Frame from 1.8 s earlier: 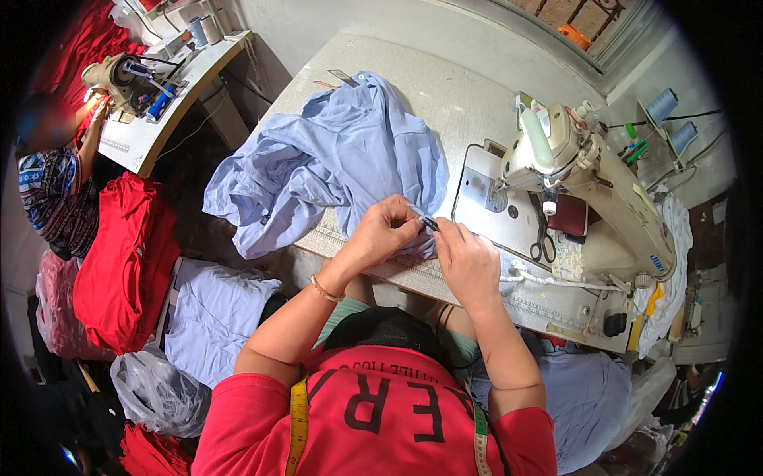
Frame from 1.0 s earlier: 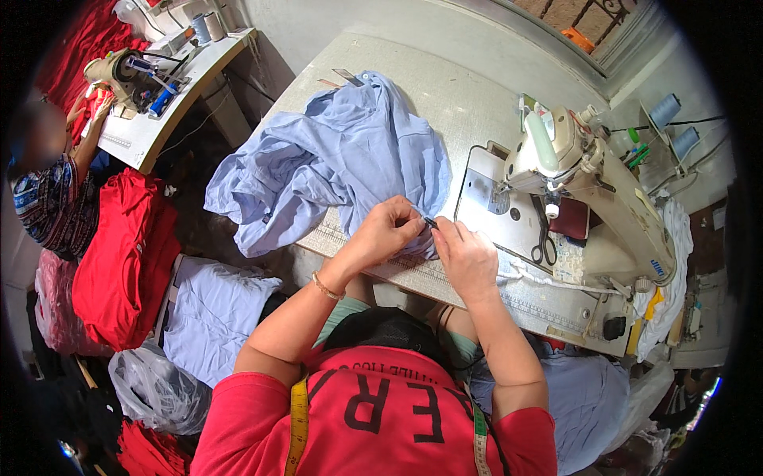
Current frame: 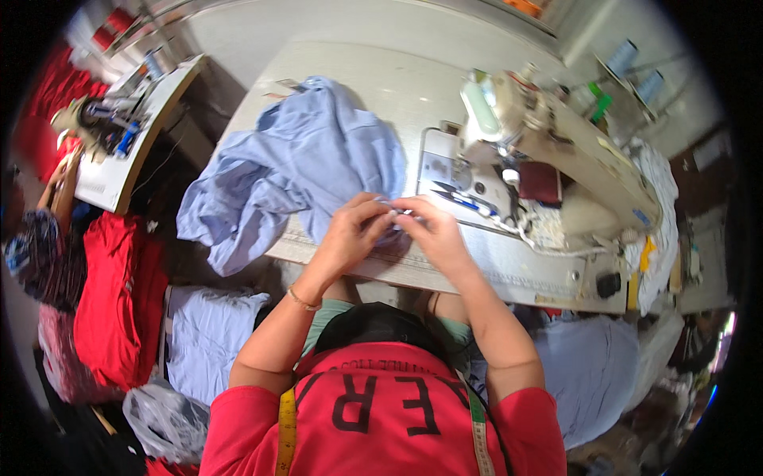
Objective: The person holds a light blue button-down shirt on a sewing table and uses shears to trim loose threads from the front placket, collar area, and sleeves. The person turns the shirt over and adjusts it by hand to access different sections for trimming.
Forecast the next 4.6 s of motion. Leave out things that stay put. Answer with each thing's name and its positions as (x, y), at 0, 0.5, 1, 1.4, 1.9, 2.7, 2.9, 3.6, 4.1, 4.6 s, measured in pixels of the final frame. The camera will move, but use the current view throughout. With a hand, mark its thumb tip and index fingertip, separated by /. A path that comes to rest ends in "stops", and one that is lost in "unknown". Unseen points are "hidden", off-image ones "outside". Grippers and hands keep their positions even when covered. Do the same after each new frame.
light blue button-down shirt: (298, 167) (306, 171) (297, 171) (293, 171) (293, 170) (295, 174) (294, 175) (283, 180) (289, 175) (293, 170)
left hand: (385, 217)/(386, 211) (383, 226)/(381, 219) (363, 248)/(359, 237) (375, 258)/(366, 242) (367, 239)/(360, 211) (358, 222)/(346, 190) (346, 207)/(327, 185) (374, 241)/(370, 233) (376, 237)/(376, 233) (387, 232)/(387, 238)
right hand: (402, 218)/(400, 204) (509, 209)/(510, 209) (445, 216)/(448, 190) (396, 205)/(392, 182) (403, 211)/(396, 183) (429, 206)/(422, 183) (429, 223)/(425, 194) (393, 236)/(401, 191) (396, 236)/(397, 188) (400, 226)/(403, 195)

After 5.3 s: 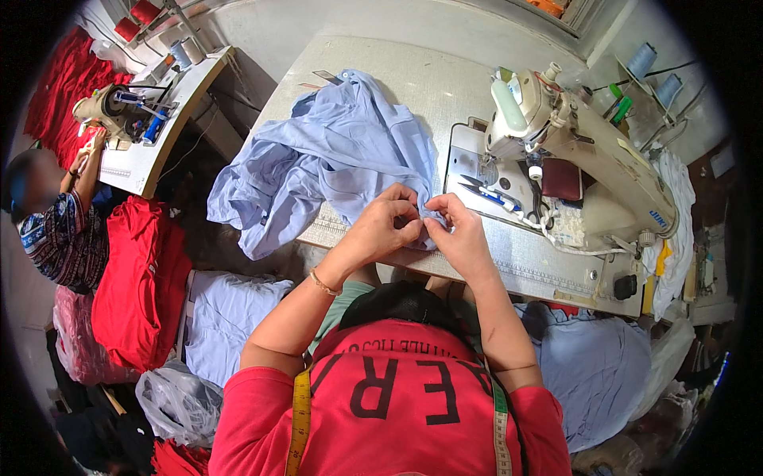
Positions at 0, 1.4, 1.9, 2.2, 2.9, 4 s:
blue-handled thread snips with white cord: (491, 195) (491, 195) (468, 211) (448, 217) (444, 219) (437, 217)
left hand: (418, 227)/(414, 221) (417, 213)/(416, 226) stops
right hand: (430, 220)/(431, 208) (448, 209)/(448, 190) (465, 216)/(465, 205) (445, 225)/(450, 212) (438, 224)/(442, 212) (436, 219)/(440, 217)

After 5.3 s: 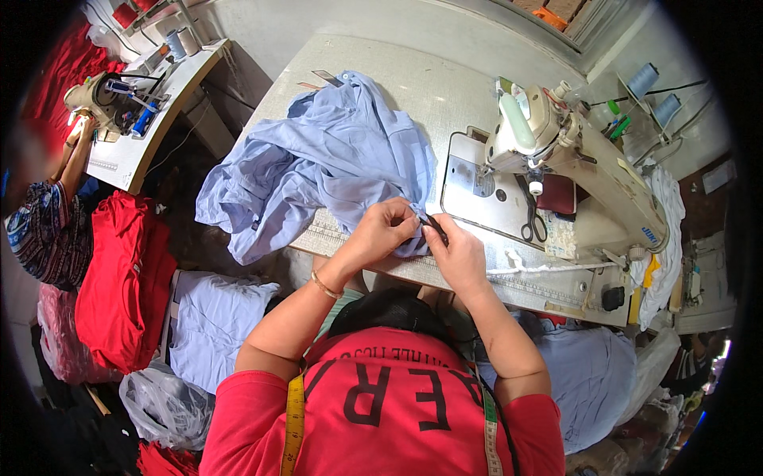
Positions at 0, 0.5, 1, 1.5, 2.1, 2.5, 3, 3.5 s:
blue-handled thread snips with white cord: (441, 232) (433, 226) (435, 228) (432, 228) (440, 227) (492, 203) (493, 211) (493, 211)
left hand: (418, 221)/(409, 230) (417, 218)/(406, 230) (416, 220)/(409, 230) (415, 222)/(407, 232) (416, 218)/(411, 230) (415, 211)/(418, 218) (425, 235)/(423, 232) (419, 252)/(418, 246)
right hand: (426, 231)/(433, 224) (427, 229)/(431, 225) (427, 230)/(435, 227) (425, 231)/(433, 227) (428, 228)/(437, 222) (474, 209)/(476, 193) (444, 227)/(444, 222) (518, 222)/(520, 208)

